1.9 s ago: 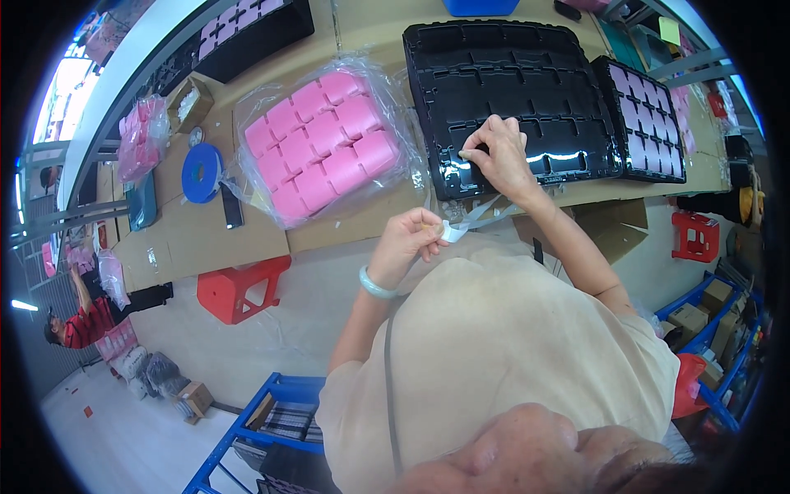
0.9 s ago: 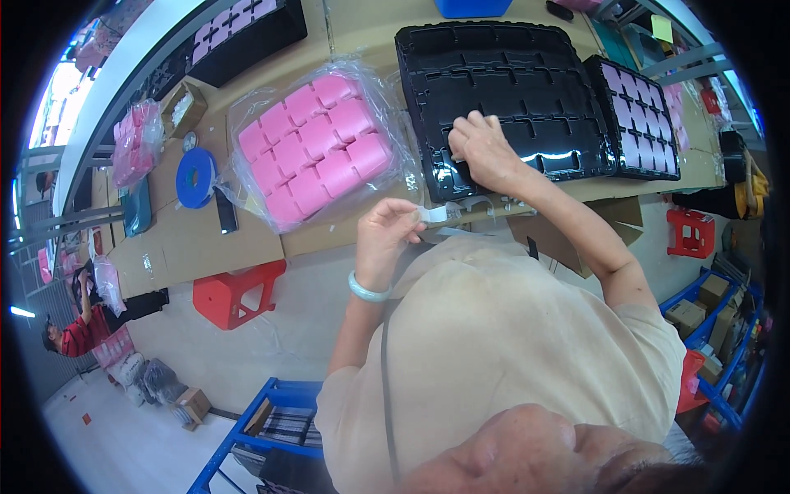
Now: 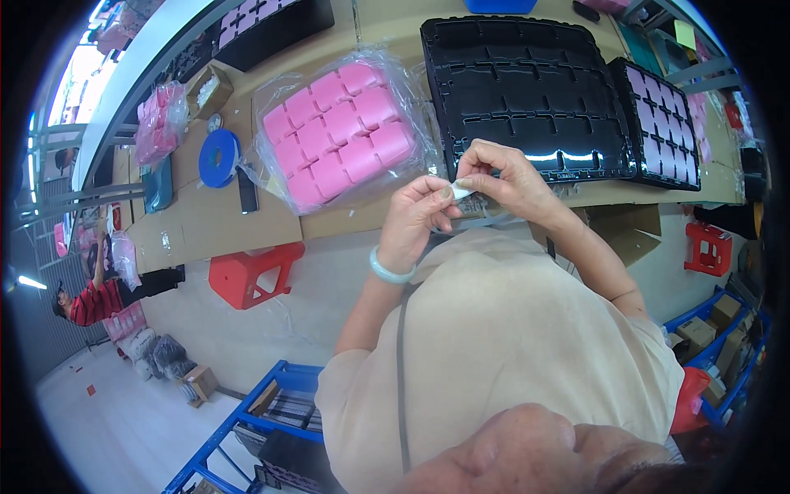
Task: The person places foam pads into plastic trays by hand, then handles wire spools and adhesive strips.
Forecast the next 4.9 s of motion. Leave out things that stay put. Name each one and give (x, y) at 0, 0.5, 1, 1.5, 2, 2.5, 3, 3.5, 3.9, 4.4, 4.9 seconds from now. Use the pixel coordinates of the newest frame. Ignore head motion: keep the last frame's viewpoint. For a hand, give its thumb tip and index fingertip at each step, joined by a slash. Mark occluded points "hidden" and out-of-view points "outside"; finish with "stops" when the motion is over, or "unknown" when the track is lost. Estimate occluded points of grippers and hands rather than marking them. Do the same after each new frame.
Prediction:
white tape backing strip: (460, 190) (447, 185) (440, 193) (437, 187) (428, 199) (444, 215) (425, 222) (488, 188) (635, 247) (629, 226) (593, 211)
small white adhesive pad: (459, 188) (472, 127) (454, 45) (454, 46) (450, 42) hidden hidden hidden hidden hidden hidden
left hand: (445, 188)/(447, 189) (423, 182)/(421, 185) (418, 192)/(418, 197) (417, 189)/(415, 190) (408, 206)/(405, 202) (426, 221)/(421, 219) (405, 227)/(401, 226) (461, 151)/(457, 148) (570, 216)/(575, 206) (549, 245)/(549, 232) (500, 233)/(506, 221)
right hand: (464, 178)/(469, 177) (477, 116)/(484, 116) (451, 42)/(456, 38) (452, 36)/(456, 30) (450, 39)/(449, 33) (443, 35)/(444, 26) (474, 74)/(470, 71) (482, 236)/(470, 207) (678, 212)/(673, 211) (719, 237)/(718, 239) (673, 210)/(673, 212)

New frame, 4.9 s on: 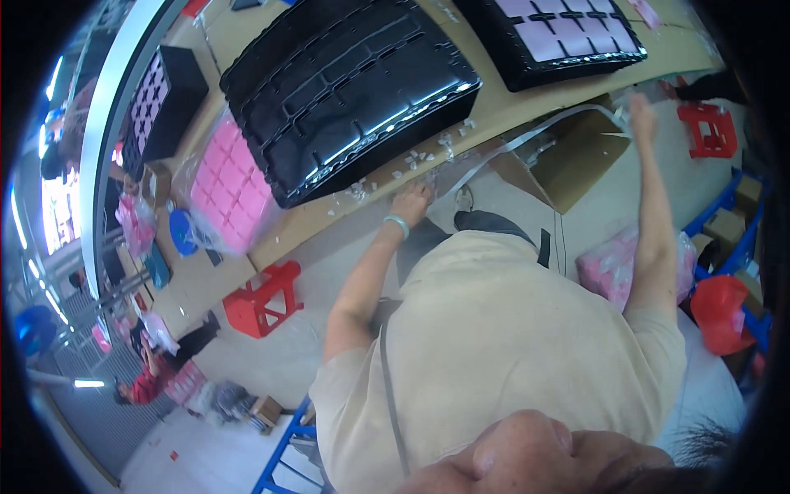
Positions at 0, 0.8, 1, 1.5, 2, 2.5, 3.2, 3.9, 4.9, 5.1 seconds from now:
white tape backing strip: (531, 133) (548, 140) hidden hidden hidden hidden hidden hidden hidden hidden
empty blue spool with label: (36, 330) (36, 330) (36, 330) (36, 330) hidden hidden hidden hidden (27, 299) (76, 260)
thin red string: hidden hidden hidden hidden hidden hidden hidden hidden (43, 361) (50, 337)
left hand: (421, 202)/(425, 187) (372, 253)/(368, 247) (344, 269)/(345, 268) (91, 350)/(90, 343) unknown
right hand: (632, 96)/(634, 98) (541, 147)/(540, 143) (588, 133)/(591, 136) (259, 130)/(278, 134) unknown

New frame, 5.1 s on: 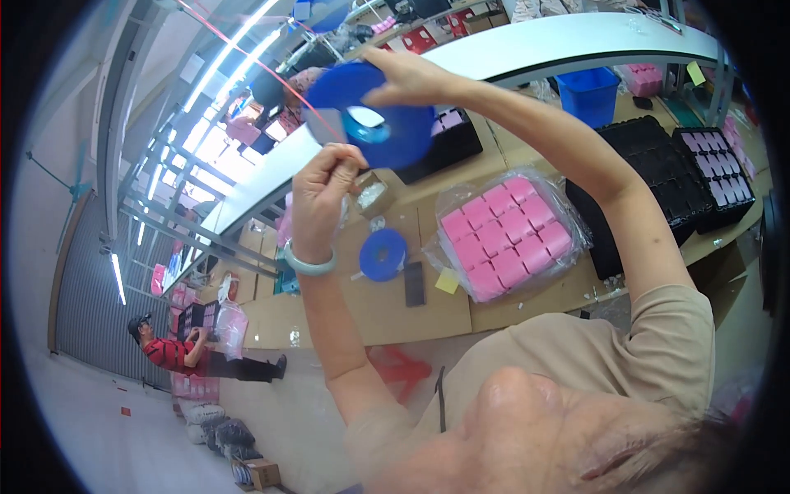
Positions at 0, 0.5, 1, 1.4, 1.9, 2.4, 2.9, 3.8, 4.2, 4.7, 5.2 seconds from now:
empty blue spool with label: (368, 116) (490, 175) (438, 221) (312, 285) stops
blue spool of white adhesive strip: (383, 254) (383, 254) (383, 254) (383, 254) (379, 253) (364, 244) (359, 265) (353, 281) stops
thin red string: (278, 79) (358, 271) (376, 344) (383, 299) (436, 291) (430, 283) (404, 284) (403, 295) (404, 307) (417, 300) (431, 293)
white strip of adhesive pads: hidden hidden hidden hidden (357, 274) (382, 280) (375, 278) (376, 287) (375, 306) (371, 299) (372, 285)
left hand: (352, 155)/(360, 163) (360, 276)/(364, 278) (376, 357)/(378, 361) (374, 317)/(378, 317) (395, 274)/(388, 253) (366, 262)/(368, 249) (339, 279)/(350, 267) (370, 307)/(372, 307) (382, 319)/(386, 318) (378, 314)/(383, 313) (373, 317)/(375, 316)
right hand: (371, 96)/(368, 64) (500, 159)/(503, 144) (447, 202)/(455, 196) (351, 282)/(353, 278) (423, 276)/(427, 282) (420, 255)/(419, 267) (373, 273)/(381, 272) (367, 285)/(371, 287) (367, 302)/(370, 308) (371, 303)/(374, 309) (388, 294)/(391, 302)

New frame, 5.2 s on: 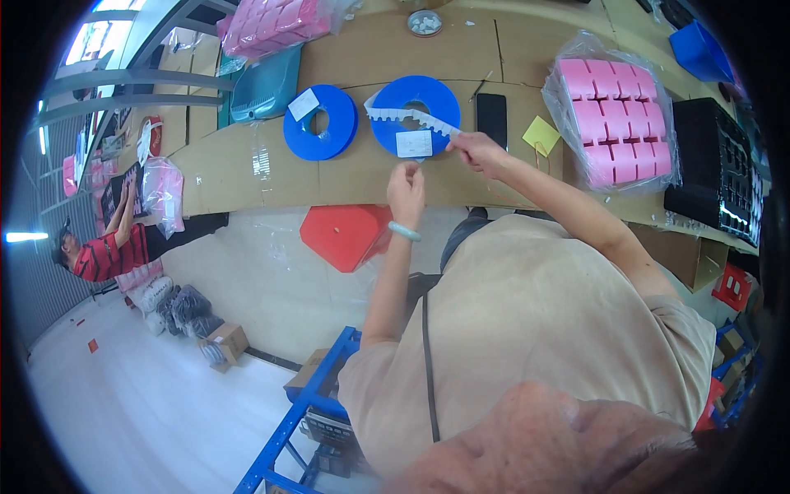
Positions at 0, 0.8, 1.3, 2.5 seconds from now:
thin red string: (525, 154) (537, 153) (512, 166) hidden
white strip of adhesive pads: (417, 117) (419, 122) (423, 108) (409, 157)
left hand: (421, 169)/(422, 167) (442, 115)/(448, 117) (453, 109)/(453, 101) (440, 157)/(440, 153)
right hand: (451, 138)/(453, 150) (479, 135)/(476, 130) (462, 113)/(465, 111) (658, 162)/(655, 165)

